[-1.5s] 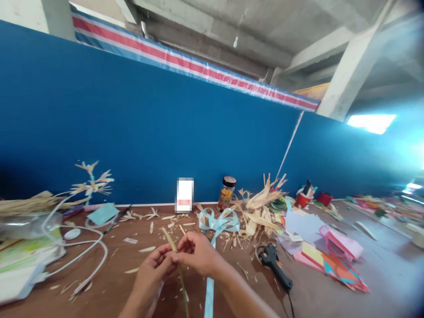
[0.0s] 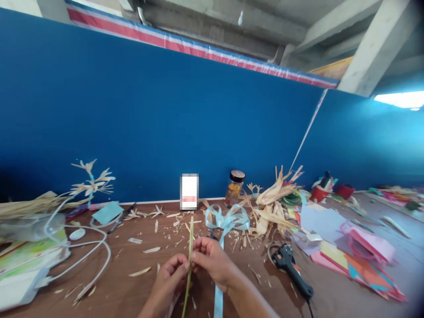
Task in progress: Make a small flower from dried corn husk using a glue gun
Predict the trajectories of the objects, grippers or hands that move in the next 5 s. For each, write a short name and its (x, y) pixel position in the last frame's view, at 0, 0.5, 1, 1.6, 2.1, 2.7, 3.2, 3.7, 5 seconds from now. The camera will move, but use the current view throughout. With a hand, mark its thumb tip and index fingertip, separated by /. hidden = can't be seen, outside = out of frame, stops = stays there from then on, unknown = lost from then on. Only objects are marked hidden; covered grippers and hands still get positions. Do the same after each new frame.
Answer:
long thin corn husk strip: (189, 269) (189, 275) (191, 280) (193, 280) (199, 277) (198, 275) (198, 273) (198, 271) (187, 271)
left hand: (192, 260)/(187, 269) (187, 258)/(188, 265) (190, 259)/(189, 267) (193, 260)/(190, 262) (188, 259)/(190, 262) (189, 259)/(192, 252) (188, 258)/(189, 261) (189, 258)/(189, 263) (181, 254)/(180, 252)
right hand: (190, 255)/(193, 251) (188, 260)/(192, 249) (190, 262)/(194, 252) (192, 261)/(194, 252) (190, 255)/(198, 250) (190, 256)/(198, 253) (191, 256)/(193, 254) (193, 257)/(192, 256) (189, 269)/(189, 272)

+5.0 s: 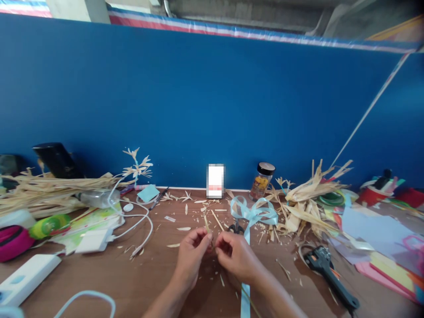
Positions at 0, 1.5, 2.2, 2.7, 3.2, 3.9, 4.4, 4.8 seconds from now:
long thin corn husk strip: (217, 252) (220, 266) (223, 266) (222, 265) (222, 262) (221, 261) (226, 263) (225, 262)
left hand: (211, 235)/(210, 234) (226, 251)/(227, 251) (228, 256)/(223, 256) (220, 245)/(220, 247) (219, 243)/(220, 244) (221, 243)/(217, 247) stops
right hand: (219, 250)/(219, 252) (223, 231)/(225, 240) (229, 225)/(230, 234) (221, 243)/(222, 251) (221, 244)/(223, 249) stops

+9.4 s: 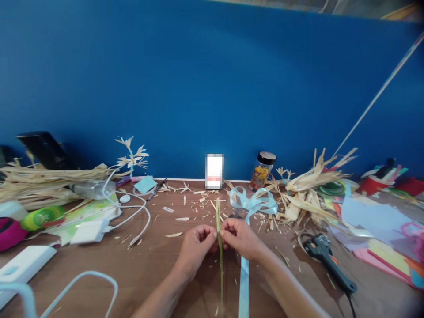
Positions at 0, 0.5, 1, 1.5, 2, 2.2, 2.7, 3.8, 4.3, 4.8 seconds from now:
long thin corn husk strip: (221, 251) (221, 251) (221, 250) (222, 250) (219, 250) (221, 250) (215, 247) (183, 240) (194, 238) (206, 251)
left hand: (218, 232)/(218, 236) (219, 233)/(217, 239) (220, 232)/(219, 239) (220, 233)/(220, 239) (218, 233)/(219, 240) (217, 231)/(218, 237) (215, 229)/(213, 231) (190, 222)/(193, 213) (197, 232)/(198, 227) (213, 236)/(212, 236)
right hand: (220, 233)/(222, 236) (221, 233)/(221, 236) (217, 231)/(221, 235) (218, 232)/(223, 236) (219, 233)/(223, 237) (218, 232)/(222, 237) (223, 224)/(225, 228) (321, 186)/(322, 186) (307, 179)/(305, 178) (257, 208)/(251, 198)

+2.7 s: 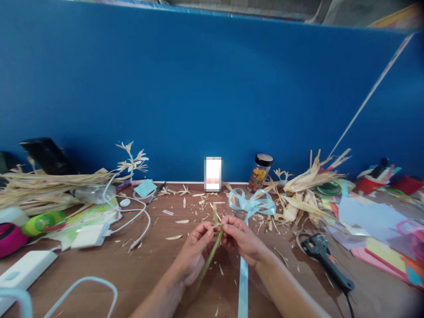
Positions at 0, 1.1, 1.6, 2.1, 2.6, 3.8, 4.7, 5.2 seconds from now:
long thin corn husk strip: (215, 248) (183, 242) (194, 240) (206, 252) (200, 254) (212, 240) (214, 257) (200, 252)
left hand: (214, 230)/(212, 232) (190, 224)/(193, 216) (196, 234)/(198, 229) (212, 238)/(211, 237) (210, 245)/(211, 249) (211, 245)/(211, 245) (194, 231)/(207, 240) (211, 245)/(211, 253)
right hand: (222, 226)/(224, 230) (316, 186)/(317, 186) (303, 180)/(302, 179) (254, 209)/(249, 199) (229, 238)/(222, 233) (215, 250)/(214, 250) (225, 242)/(222, 246) (232, 230)/(223, 229)

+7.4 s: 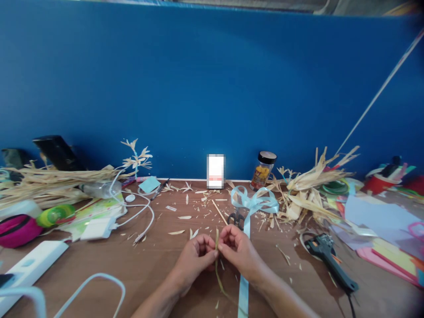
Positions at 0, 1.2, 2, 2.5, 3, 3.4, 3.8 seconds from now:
left hand: (220, 250)/(215, 251) (220, 252)/(217, 260) (220, 254)/(217, 264) (223, 260)/(226, 269) (223, 274)/(213, 268) (224, 260)/(225, 267) (224, 255)/(222, 262)
right hand: (219, 246)/(222, 241) (220, 247)/(222, 252) (219, 246)/(213, 243) (221, 243)/(216, 250) (220, 245)/(219, 255) (223, 243)/(228, 251) (222, 243)/(230, 249)

